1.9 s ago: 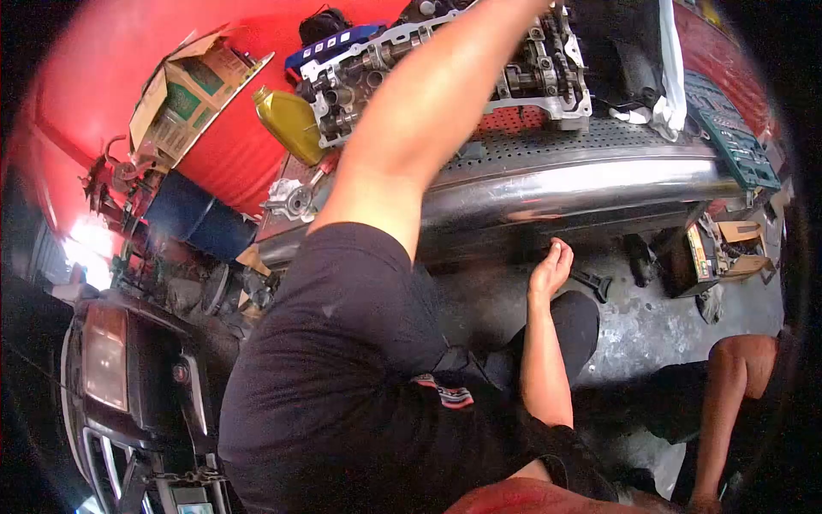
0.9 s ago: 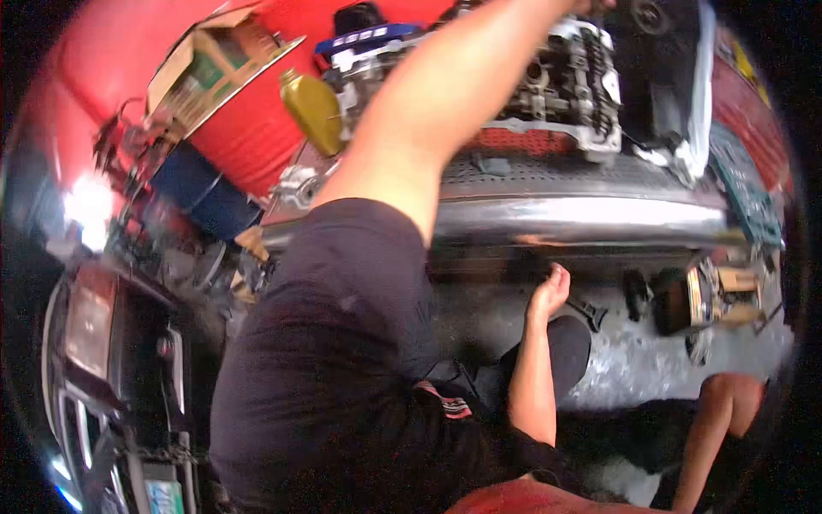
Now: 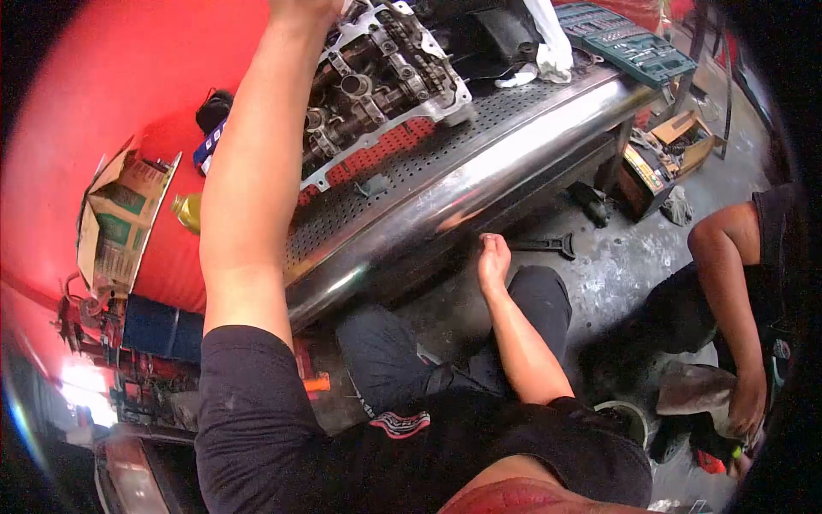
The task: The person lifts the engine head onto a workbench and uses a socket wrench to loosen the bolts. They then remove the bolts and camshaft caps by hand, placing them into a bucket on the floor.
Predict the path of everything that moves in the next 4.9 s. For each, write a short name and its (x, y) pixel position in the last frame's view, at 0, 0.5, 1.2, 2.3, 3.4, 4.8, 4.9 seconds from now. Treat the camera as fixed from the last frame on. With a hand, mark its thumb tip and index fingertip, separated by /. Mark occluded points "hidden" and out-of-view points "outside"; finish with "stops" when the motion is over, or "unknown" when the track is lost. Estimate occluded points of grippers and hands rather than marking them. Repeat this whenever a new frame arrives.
engine cylinder head with camshafts: (337, 105) (337, 105) (337, 105) (332, 141) (343, 139) (339, 104) (351, 101)
open-end steel wrench: hidden hidden hidden hidden hidden (234, 37) outside

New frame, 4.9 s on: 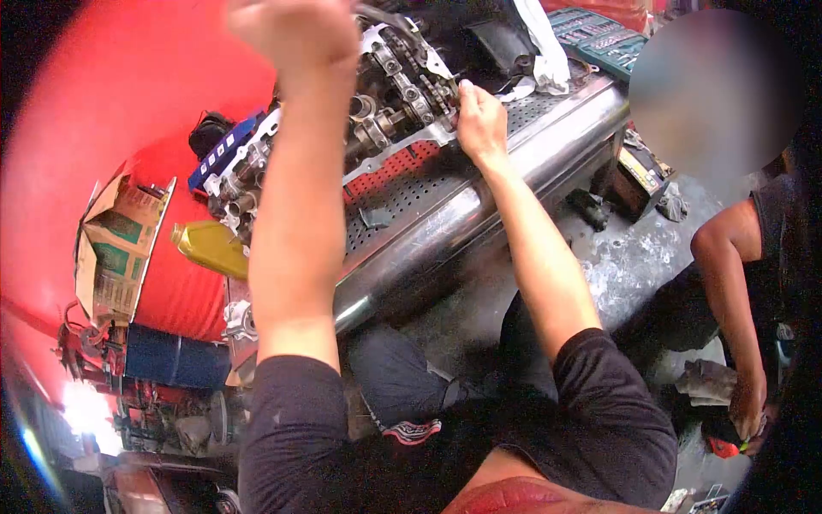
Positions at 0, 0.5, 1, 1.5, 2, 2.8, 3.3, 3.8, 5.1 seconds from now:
engine cylinder head with camshafts: (349, 122) (320, 136) (333, 136) (344, 125) (315, 141) (319, 138) (341, 123) (342, 122) (327, 140)
open-end steel wrench: (366, 13) hidden hidden hidden hidden hidden (369, 10) hidden (537, 182)
left hand: outside outside (472, 43)/(457, 48) outside outside (520, 46)/(495, 52) outside outside (554, 182)/(546, 181)
right hand: (463, 82)/(459, 106) (467, 124)/(478, 113) (462, 140)/(471, 121) (460, 140)/(470, 122) (462, 139)/(470, 123) (468, 137)/(478, 122) stops

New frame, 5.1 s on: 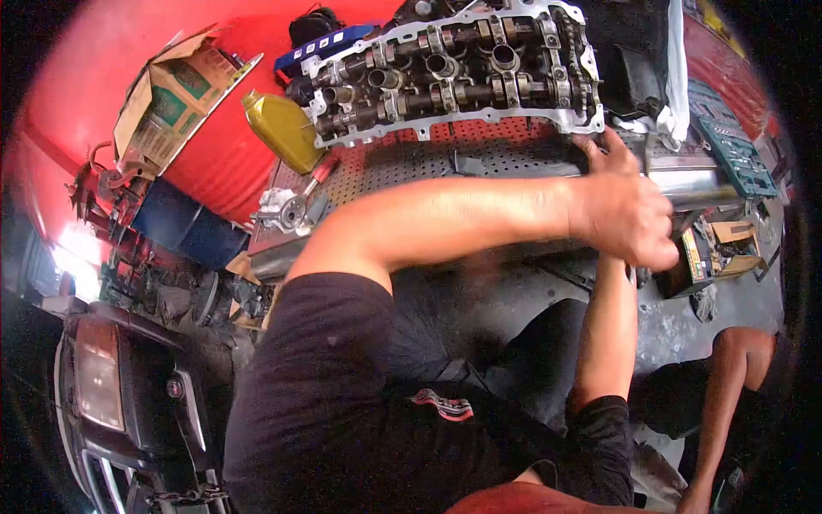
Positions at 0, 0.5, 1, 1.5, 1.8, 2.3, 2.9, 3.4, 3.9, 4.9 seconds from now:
engine cylinder head with camshafts: (452, 75) (466, 63) (467, 66) (468, 69) (451, 77) (461, 78) (430, 81) (426, 80) (425, 80) (417, 80)
open-end steel wrench: (638, 212) outside (559, 30) (598, 79) (616, 108) (371, 235) (412, 290) (427, 310) (462, 208) (500, 187)
left hand: (651, 221)/(646, 216) outside unknown

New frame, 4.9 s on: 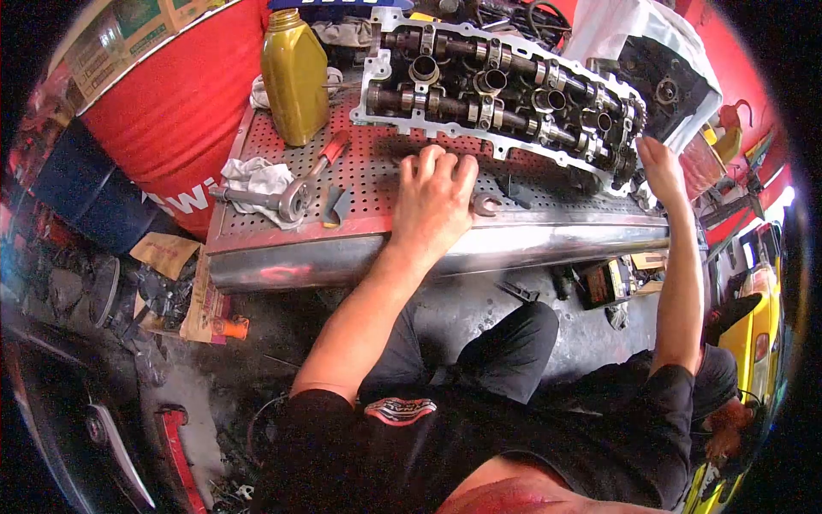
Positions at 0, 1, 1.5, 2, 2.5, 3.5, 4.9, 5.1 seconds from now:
left hand: (463, 196)/(468, 164) (476, 188)/(487, 170) (487, 203)/(502, 172) (493, 191)/(491, 167) (490, 191)/(488, 171) (487, 187)/(487, 175) (493, 193)/(492, 181) (494, 195)/(492, 183)
right hand: (638, 137)/(642, 143) (654, 134)/(654, 141) (640, 130)/(642, 123) (639, 126)/(642, 106) (636, 101)/(643, 105) (629, 96)/(633, 103) (634, 111)/(640, 109) (644, 128)/(647, 134)

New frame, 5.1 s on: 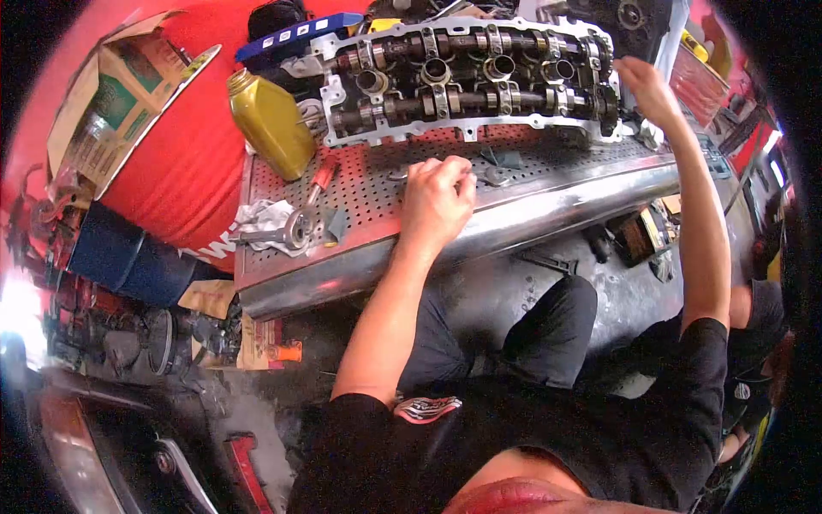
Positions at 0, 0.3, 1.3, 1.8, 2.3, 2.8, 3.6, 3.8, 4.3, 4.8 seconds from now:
ratchet wrench with red handle: (307, 212) (307, 212) (307, 212) (307, 212) (307, 212) (307, 212) (307, 212) (308, 192) (295, 184) (268, 205)
steel socket extension bar: (257, 235) (257, 235) (257, 235) (257, 235) (257, 235) (257, 235) (230, 214) (223, 208) (205, 193) (254, 96)
right hand: (613, 61)/(621, 67) (597, 29)/(597, 26) (597, 38)/(606, 46) (600, 41)/(608, 50) unknown

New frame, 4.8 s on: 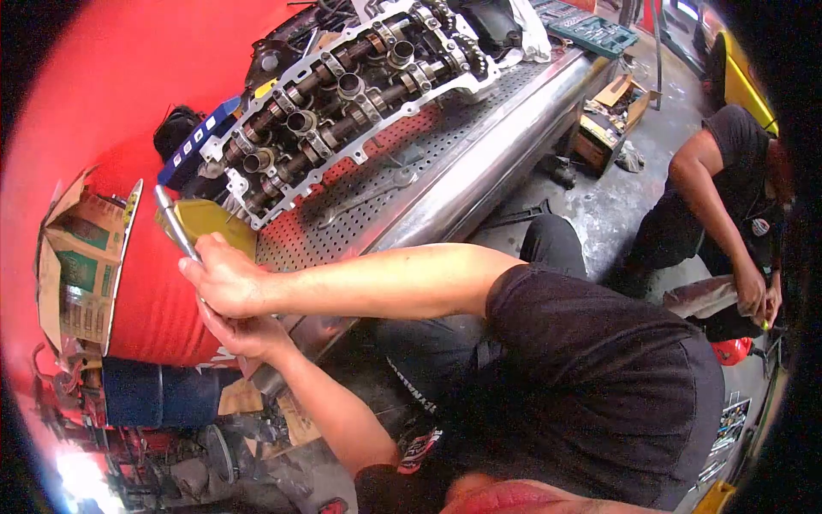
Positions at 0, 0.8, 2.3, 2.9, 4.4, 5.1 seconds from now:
ratchet wrench with red handle: (229, 302) (332, 236) (368, 341) (391, 404) (409, 349) (407, 193)
steel socket extension bar: (175, 225) (333, 166) (487, 296) hidden (436, 323) (474, 128)
left hand: (209, 314)/(197, 281) (338, 266)/(298, 233) (380, 344)/(336, 314) (389, 409)/(374, 399) (414, 329)/(414, 309) (436, 180)/(410, 158)
right hand: (183, 262)/(203, 258) (319, 182)/(306, 224) (481, 215)/(482, 206) (471, 299)/(475, 300) (443, 344)/(437, 336) (422, 157)/(416, 140)

